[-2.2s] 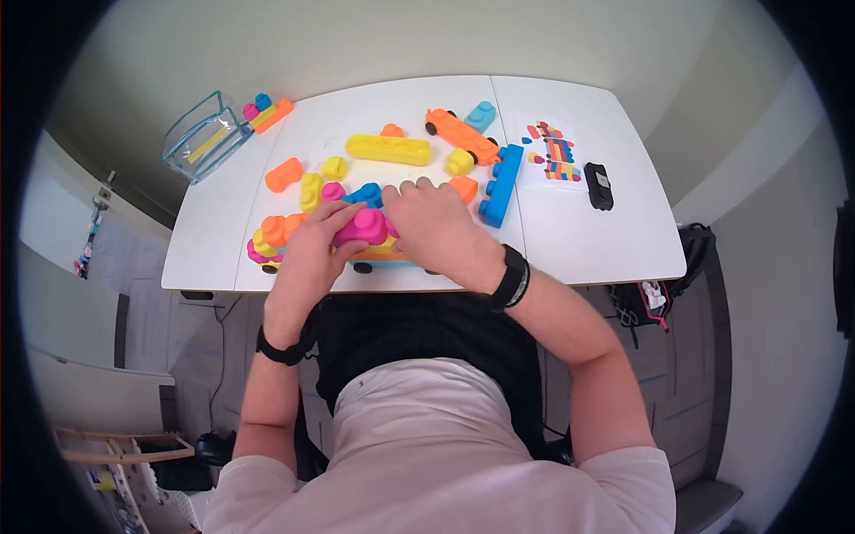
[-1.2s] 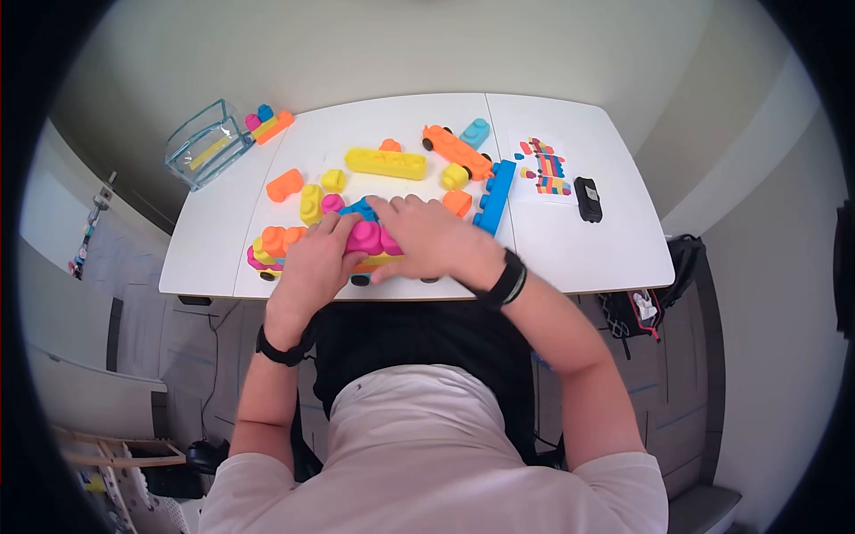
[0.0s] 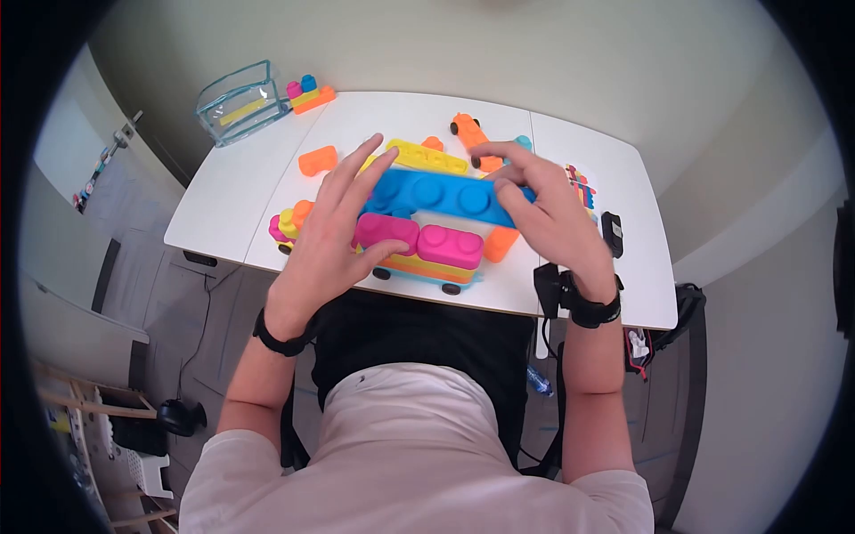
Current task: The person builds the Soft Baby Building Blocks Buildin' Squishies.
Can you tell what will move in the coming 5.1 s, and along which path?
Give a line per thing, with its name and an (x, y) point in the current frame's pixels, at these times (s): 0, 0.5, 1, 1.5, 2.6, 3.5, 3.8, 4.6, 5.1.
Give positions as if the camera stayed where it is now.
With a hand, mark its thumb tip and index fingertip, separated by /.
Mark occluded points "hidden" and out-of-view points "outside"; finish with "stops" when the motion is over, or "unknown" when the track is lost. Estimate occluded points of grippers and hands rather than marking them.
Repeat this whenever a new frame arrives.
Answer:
block wagon with light blue base: (422, 271) (422, 271) (433, 276) (505, 273) (527, 280) (456, 270) (412, 264) (325, 240) (321, 234)
block wagon with yellow base: (287, 231) (287, 231) (313, 236) (393, 255) (418, 258) (357, 248) (331, 251) (271, 235) (256, 244)
long blue four-stud block: (444, 196) (412, 218) (435, 226) (520, 228) (546, 238) (453, 224) (406, 222) (310, 202) (305, 198)
small orange block: (433, 144) (433, 144) (433, 144) (433, 144) (523, 207) (411, 203) (359, 204) (262, 182) (251, 181)
orange wheeled base: (474, 140) (474, 140) (474, 140) (474, 140) (474, 140) (474, 140) (474, 140) (482, 140) (496, 152)
left hand: (406, 227)/(395, 157) (378, 236)/(384, 185) (408, 247)/(406, 171) (364, 159)/(368, 135) (523, 214)/(519, 183) (404, 209)/(405, 187) (351, 213)/(359, 186) (269, 182)/(275, 137) (298, 192)/(292, 162)
right hand: (499, 183)/(479, 160) (437, 246)/(439, 200) (470, 257)/(481, 209) (553, 265)/(562, 218) (586, 261)/(586, 224) (496, 255)/(501, 211) (455, 254)/(450, 198) (485, 162)/(497, 135) (502, 168)/(513, 162)

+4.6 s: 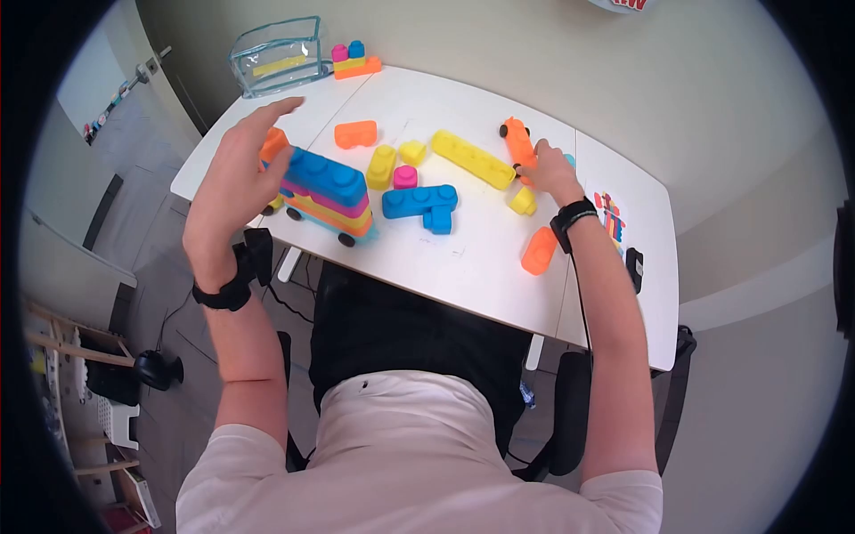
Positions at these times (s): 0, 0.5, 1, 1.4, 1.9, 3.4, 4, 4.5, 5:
block wagon with yellow base: (274, 203) (258, 211) (245, 186) (254, 177) stops
long blue four-stud block: (321, 176) (320, 172) (301, 167) stops
small orange block: (274, 144) (264, 141) (256, 139) stops
orange wheeled base: (521, 147) (535, 164) (552, 139) (431, 262) (454, 273) (502, 308) stops
blue three-stud block: (419, 202) (419, 202) (419, 202) (419, 202) (419, 202) (442, 195) (447, 203) (447, 257) (448, 259)
small yellow block: (522, 202) (522, 202) (522, 202) (522, 202) (522, 202) (522, 202) (514, 215) (504, 230) (485, 273)
left hand: (281, 146)/(297, 98) (312, 162)/(312, 129) (244, 132)/(228, 143) (241, 138)/(247, 118) (224, 90)/(217, 83) (455, 198)/(452, 179) (441, 219)/(463, 189) (437, 267)/(468, 247) (436, 268)/(466, 248)
right hand: (519, 171)/(538, 145) (536, 181)/(548, 177) (548, 164)/(568, 171) (451, 282)/(467, 257) (473, 286)/(475, 266) (494, 252)/(504, 224) (520, 227)/(526, 206) (525, 241)/(529, 212) (496, 292)/(498, 266)

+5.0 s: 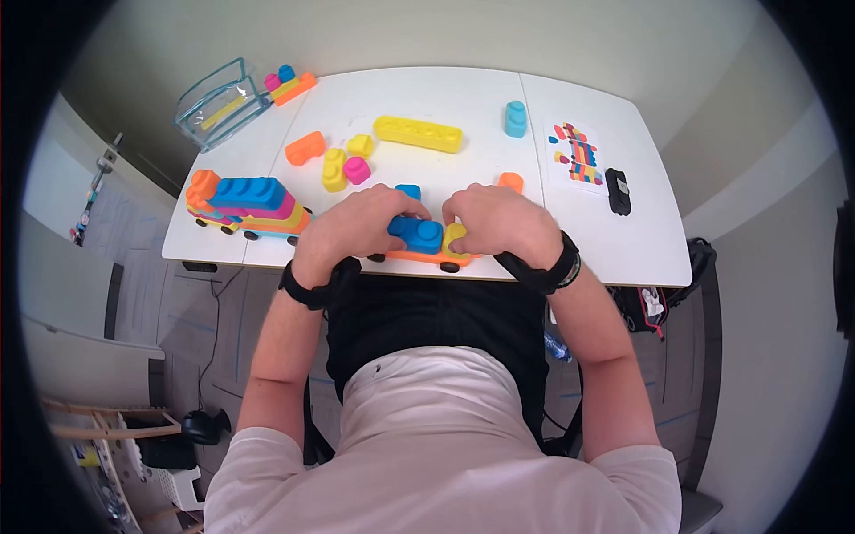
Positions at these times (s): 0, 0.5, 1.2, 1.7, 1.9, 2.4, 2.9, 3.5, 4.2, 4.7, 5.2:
small yellow block: (456, 238) (455, 243) (473, 243) (475, 243) (475, 243) (475, 243) (475, 243) (475, 243) (475, 243) hidden hidden
orange two-stud block: (305, 148) (305, 148) (305, 148) (305, 148) (302, 140) (322, 126) (328, 121) (368, 86) (376, 196) (403, 226) (403, 229)
orange two-stud block: (510, 182) (510, 182) (510, 182) (510, 182) (506, 197) (506, 196) (506, 197) (505, 196) (480, 189) (450, 232) (452, 228)
left hand: (395, 244)/(419, 217) (400, 246)/(425, 222) (385, 139)/(358, 112) (370, 136)/(328, 125) (356, 135)/(330, 122) (348, 144)/(337, 128) (351, 130)/(330, 129) (363, 98)/(341, 56) (363, 203)/(392, 170) (387, 219)/(421, 203) (388, 228)/(413, 206)
right hand: (462, 249)/(459, 225) (461, 245)/(468, 230) (473, 242)/(493, 202) (516, 202)/(525, 175) (518, 205)/(524, 171) (514, 201)/(525, 179) (508, 201)/(514, 153) (504, 214)/(506, 150) (504, 191)/(493, 164) (473, 244)/(452, 210) (477, 236)/(455, 207)

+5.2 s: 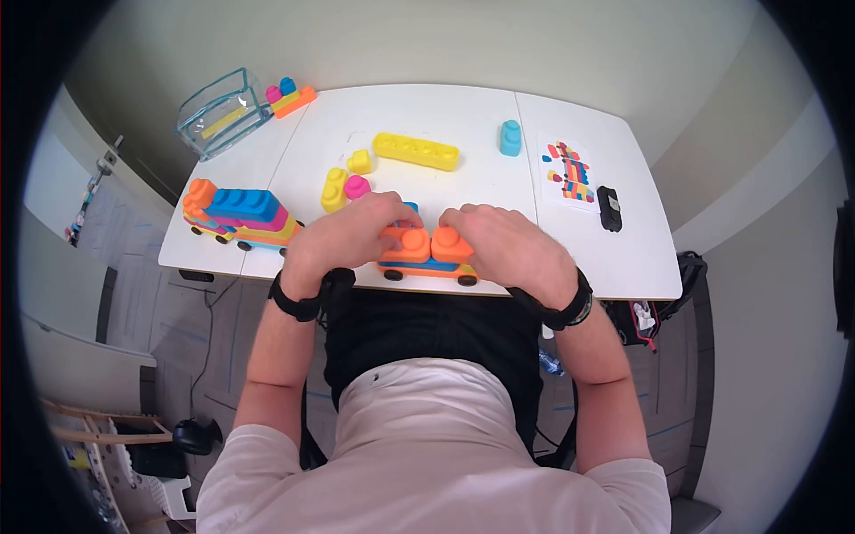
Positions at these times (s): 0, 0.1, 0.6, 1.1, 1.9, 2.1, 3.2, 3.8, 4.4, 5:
small yellow block: (359, 162) (359, 162) (359, 162) (359, 162) (359, 162) (359, 159) (354, 145) (363, 152) (497, 189) (500, 188)
orange two-stud block: (406, 244) (409, 244) (416, 244) (419, 243) (427, 243) stops
orange two-stud block: (453, 244) (454, 244) (460, 246) (463, 244) (464, 246) (471, 245) (486, 246) (471, 243) (482, 242) (482, 242)
yellow two-stud block: (333, 190) (333, 190) (333, 190) (333, 190) (333, 190) (333, 190) (333, 190) (333, 190) (398, 234) (426, 217)
left hand: (391, 243)/(414, 223) (394, 243)/(418, 222) (404, 241)/(425, 220) (408, 241)/(429, 221) (408, 222)/(418, 212) (384, 171)/(379, 165) (365, 152)/(341, 144) (374, 160)/(352, 148) (438, 236)/(447, 140) (443, 250)/(466, 150)
right hand: (476, 252)/(455, 224) (478, 252)/(457, 225) (487, 252)/(464, 225) (493, 250)/(470, 225) (478, 239)/(468, 222) (490, 239)/(476, 222) (505, 239)/(489, 223) (493, 247)/(476, 217) (488, 207)/(481, 154) (486, 205)/(505, 160)

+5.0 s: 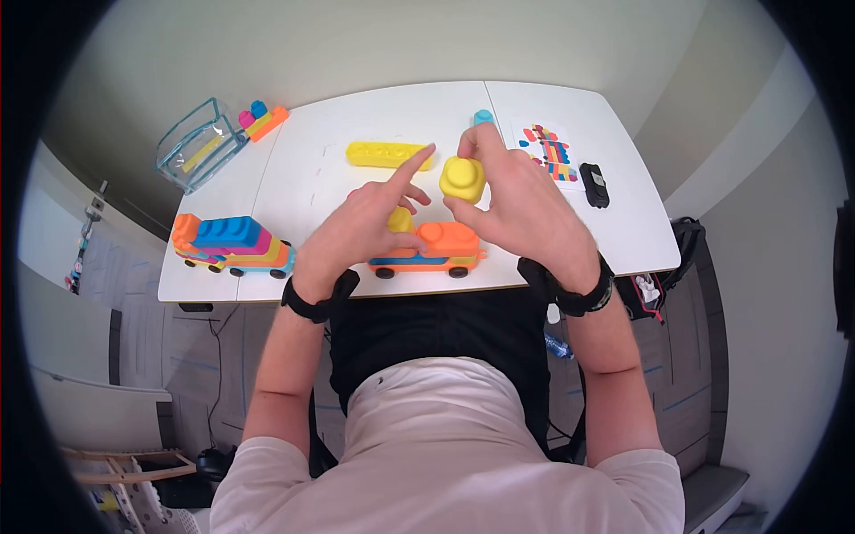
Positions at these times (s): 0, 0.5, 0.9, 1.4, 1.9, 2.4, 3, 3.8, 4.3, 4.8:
small yellow block: (461, 180) (464, 172) (431, 211) (416, 233) (421, 234) (425, 235) (442, 230) (437, 234) stops
yellow two-stud block: (397, 220) (383, 218) (394, 230) (394, 236) (389, 236) (400, 232) (391, 226) stops
small blue block: hidden hidden hidden hidden hidden hidden hidden (374, 201) (414, 168) (461, 197)
left hand: (422, 249)/(431, 146) (384, 243)/(397, 191) (398, 249)/(403, 213) (397, 251)/(392, 222) (389, 256)/(391, 222) (410, 260)/(407, 228) (368, 195)/(358, 170) (359, 222)/(375, 192) (418, 223)/(409, 144) (356, 191)/(353, 145)
right hand: (455, 199)/(468, 151) (454, 190)/(463, 147) (432, 232)/(429, 190) (432, 243)/(425, 214) (434, 244)/(427, 210) (446, 245)/(428, 215) (465, 243)/(448, 212) (461, 238)/(444, 209) (424, 199)/(420, 122) (474, 202)/(473, 179)

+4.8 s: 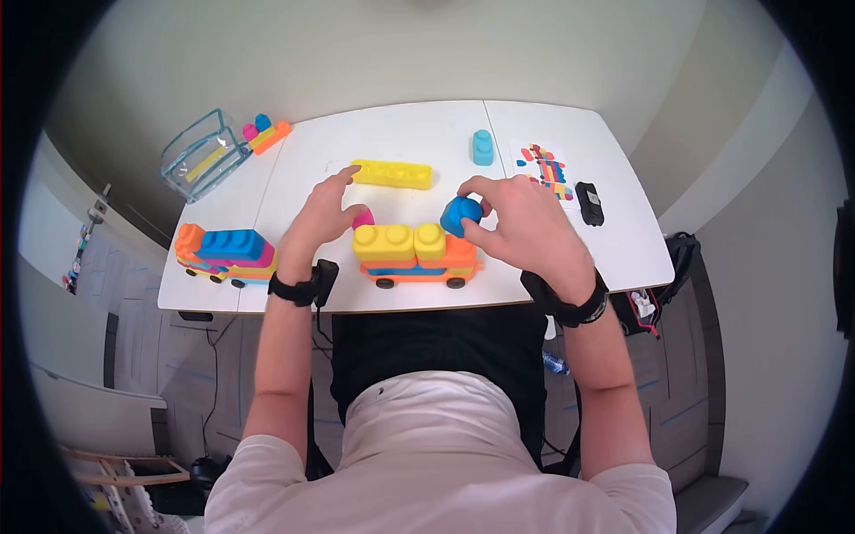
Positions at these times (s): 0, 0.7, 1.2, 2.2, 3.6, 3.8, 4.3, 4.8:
small blue block: (461, 216) (491, 240) (501, 245) (466, 257) stops
long yellow four-stud block: (391, 174) (395, 173) (395, 171) (390, 158) (415, 234) (416, 235) (420, 237) (410, 237)
left hand: (359, 207)/(356, 161) (414, 209)/(418, 179) (414, 201)/(422, 186) (346, 241)/(376, 158) (351, 223)/(365, 199) stops
right hand: (473, 220)/(472, 198) (501, 239)/(489, 221) (512, 245)/(503, 228) (438, 199)/(448, 133) (471, 224)/(467, 199) (482, 224)/(481, 203) (491, 225)/(486, 209) (486, 220)/(481, 203)

